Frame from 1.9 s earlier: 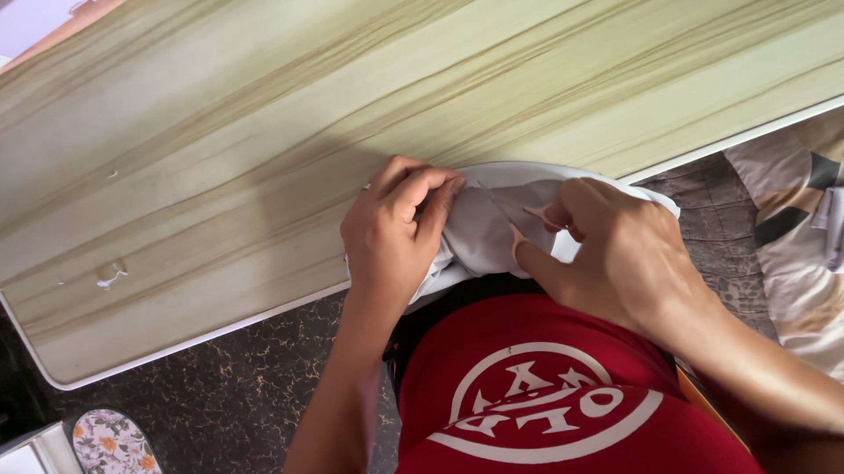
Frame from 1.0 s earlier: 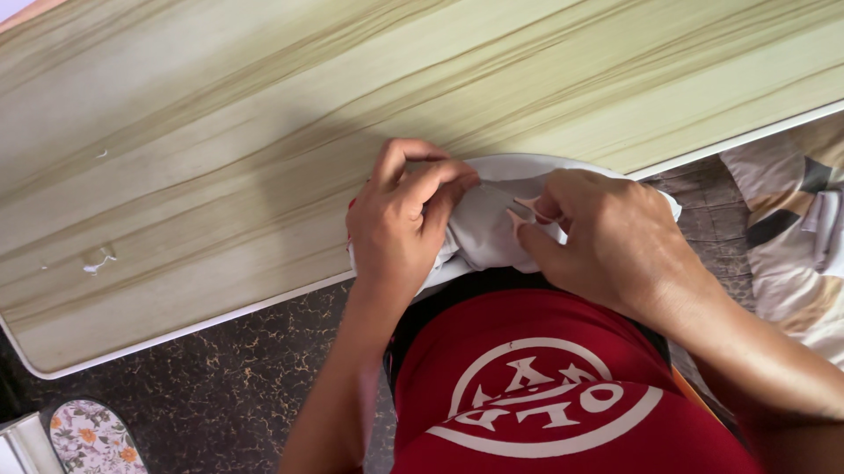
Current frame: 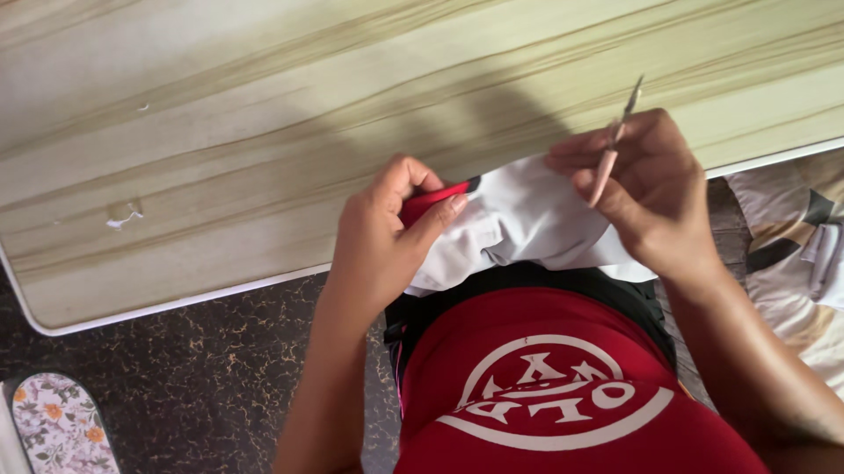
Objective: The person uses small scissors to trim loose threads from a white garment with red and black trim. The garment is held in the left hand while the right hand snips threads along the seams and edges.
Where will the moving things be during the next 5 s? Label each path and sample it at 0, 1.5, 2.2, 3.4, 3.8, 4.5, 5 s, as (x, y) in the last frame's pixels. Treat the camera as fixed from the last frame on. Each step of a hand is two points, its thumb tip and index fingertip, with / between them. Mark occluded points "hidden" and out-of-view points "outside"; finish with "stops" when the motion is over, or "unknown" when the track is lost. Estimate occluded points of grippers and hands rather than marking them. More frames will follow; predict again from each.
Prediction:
white garment with red and black trim: (521, 221) (557, 214) (554, 215) (565, 215) stops
small pink-handled scissors: (616, 137) (548, 233) (588, 231) (566, 238) (554, 245) (558, 239) (554, 234)
left hand: (461, 201)/(435, 196) (496, 204)/(482, 177) (495, 201)/(482, 177) (508, 218)/(497, 189) (510, 220)/(499, 183) stops
right hand: (583, 180)/(593, 146) (561, 261)/(598, 247) (583, 244)/(608, 236) (577, 281)/(611, 258) (565, 281)/(599, 261) (572, 269)/(603, 252) (564, 262)/(598, 250)

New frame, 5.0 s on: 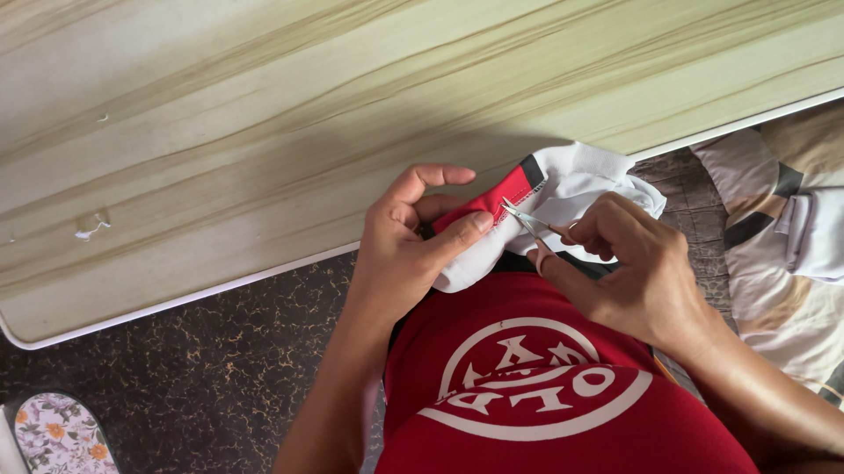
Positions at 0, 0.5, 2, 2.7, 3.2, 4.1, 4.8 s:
small pink-handled scissors: (533, 228) (533, 223) (535, 243) (534, 238) (532, 237) (573, 211) (623, 150)
left hand: (488, 218)/(469, 176) (481, 210)/(467, 177) (484, 208)/(473, 175) (485, 204)/(473, 173) (484, 204)/(472, 174) (488, 208)/(477, 171) (490, 230)/(490, 207)
right hand: (544, 256)/(578, 242) (550, 249)/(577, 241) (554, 277)/(586, 260) (552, 266)/(583, 251) (550, 266)/(585, 251) (560, 247)/(591, 203) (616, 183)/(638, 130)

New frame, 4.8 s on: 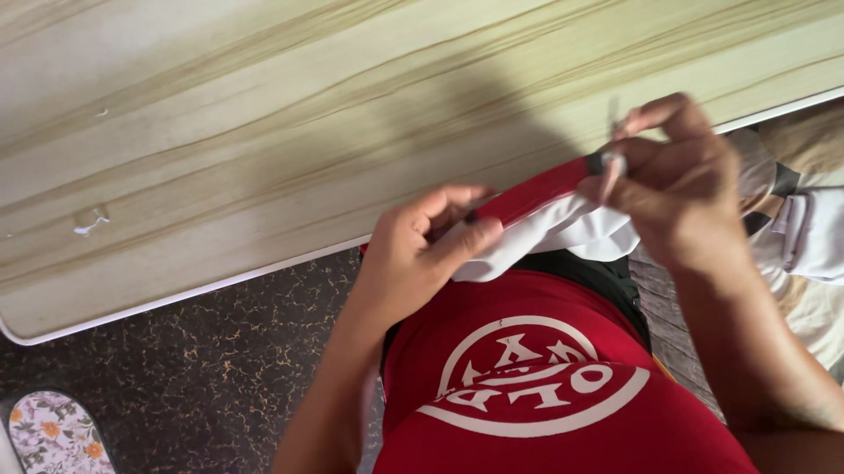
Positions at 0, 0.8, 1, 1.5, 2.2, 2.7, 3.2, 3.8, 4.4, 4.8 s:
white garment with red and black trim: (543, 221) (528, 219) (530, 204) (520, 222) (518, 217) (508, 205) (509, 203) (509, 211) stops
small pink-handled scissors: (615, 147) (734, 133) (658, 107) (500, 156) (555, 111) (534, 206) (534, 220) (500, 165) (490, 163) (487, 161)
left hand: (485, 227)/(485, 205) (429, 228)/(392, 222) (451, 187)/(437, 199) (483, 211)/(483, 213) (459, 214)/(456, 186) (437, 177)/(433, 151) (435, 182)/(433, 177) (433, 168)/(427, 165) (431, 159)/(424, 160) (428, 161)/(422, 158)
right hand: (608, 180)/(629, 128) (703, 173)/(733, 137) (651, 152)/(684, 113) (518, 183)/(533, 124) (546, 151)/(570, 97) (544, 235)/(565, 212) (553, 254)/(575, 225) (533, 197)/(543, 157) (525, 193)/(532, 154) (521, 188)/(532, 154)

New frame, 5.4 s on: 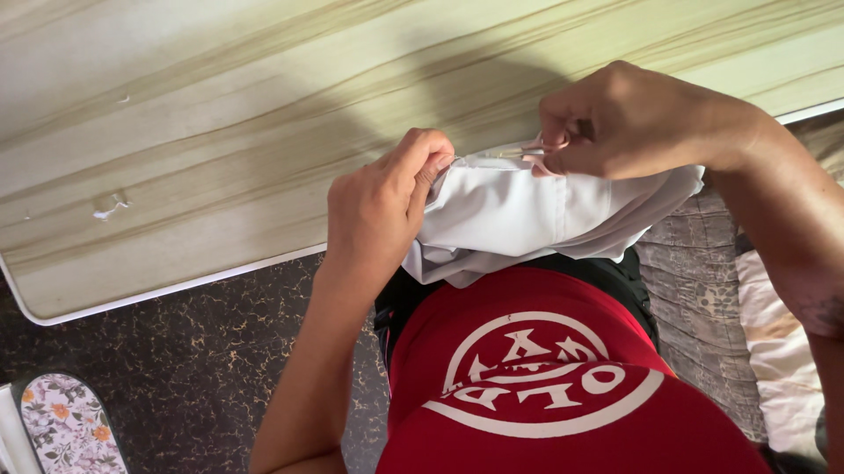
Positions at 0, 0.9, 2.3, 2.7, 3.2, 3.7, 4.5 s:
white garment with red and black trim: (527, 213) (526, 215) (523, 207) (532, 211) (530, 215) (549, 200) (548, 200)
small pink-handled scissors: (517, 154) (489, 166) (590, 131) (620, 141) (591, 165) (523, 242) (522, 245)
left hand: (446, 155)/(441, 155) (451, 157)/(441, 153) (459, 192)/(430, 151) (460, 196)/(439, 196) (460, 199)/(440, 167) (470, 215)/(446, 173) (472, 213)/(449, 173)
right hand: (538, 178)/(555, 156) (514, 188)/(520, 148) (589, 172)/(596, 142) (615, 181)/(617, 138) (604, 173)/(627, 151) (546, 272)/(573, 249) (544, 276)/(572, 255)

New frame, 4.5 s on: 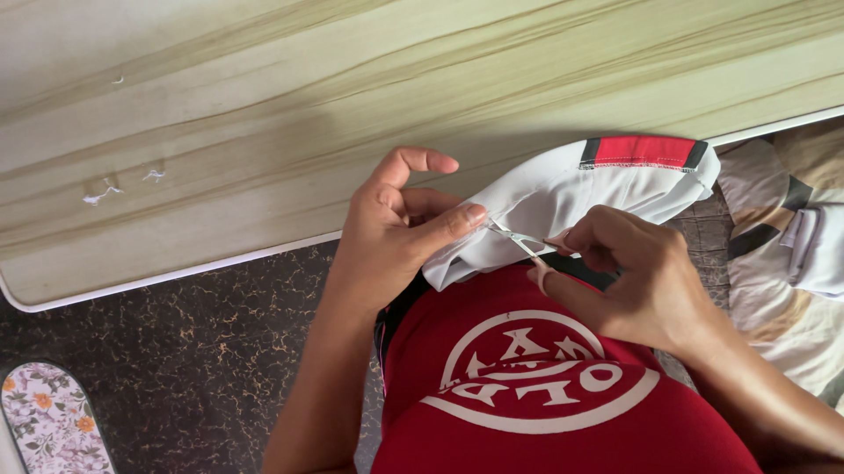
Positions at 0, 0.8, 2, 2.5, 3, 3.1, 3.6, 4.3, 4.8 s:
white garment with red and black trim: (554, 198) (557, 198) (537, 206) (538, 207) (541, 214) (540, 214) (534, 214) (538, 214) (581, 214)
small pink-handled scissors: (524, 242) (528, 241) (581, 180) (575, 172) (590, 138) (590, 139) (582, 169) (650, 122) (694, 82)
left hand: (477, 208)/(454, 167) (479, 206)/(457, 170) (448, 176)/(440, 176) (461, 192)/(454, 176) (457, 189)/(456, 186) (452, 185)/(452, 185) (449, 172)/(438, 172) (447, 187)/(430, 161) (533, 182)/(513, 169)
right hand: (545, 274)/(573, 254) (548, 271)/(572, 248) (577, 203)/(592, 208) (578, 204)/(607, 192) (576, 180)/(586, 150) (578, 183)/(588, 149) (582, 200)/(603, 182) (628, 147)/(649, 124) (660, 125)/(678, 93)

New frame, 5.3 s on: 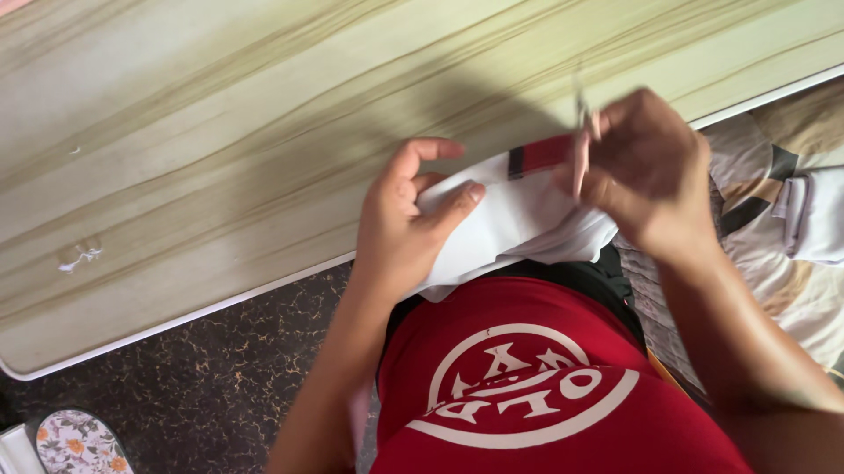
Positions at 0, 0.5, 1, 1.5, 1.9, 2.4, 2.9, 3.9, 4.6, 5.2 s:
white garment with red and black trim: (514, 217) (511, 211) (501, 212) (494, 220) (521, 227) (531, 256) (498, 218) (514, 232) (484, 241) (469, 241)
small pink-handled scissors: (583, 132) (524, 213) (510, 214) (583, 172) (634, 109) (770, 110) (660, 97) (687, 78) (537, 181) (538, 190)
left hand: (479, 190)/(460, 152) (465, 193)/(448, 147) (462, 196)/(445, 148) (466, 204)/(454, 157) (454, 243)/(455, 216) (404, 322)/(402, 332) (395, 182)/(372, 179) (472, 227)/(457, 192) (428, 217)/(407, 205) (430, 222)/(420, 208)
right hand: (570, 178)/(588, 148) (530, 248)/(564, 224) (521, 247)/(550, 223) (543, 204)/(579, 163) (620, 143)/(636, 89) (740, 157)/(768, 100) (657, 123)/(698, 93) (653, 146)/(639, 141) (543, 207)/(560, 175) (547, 206)/(570, 182)

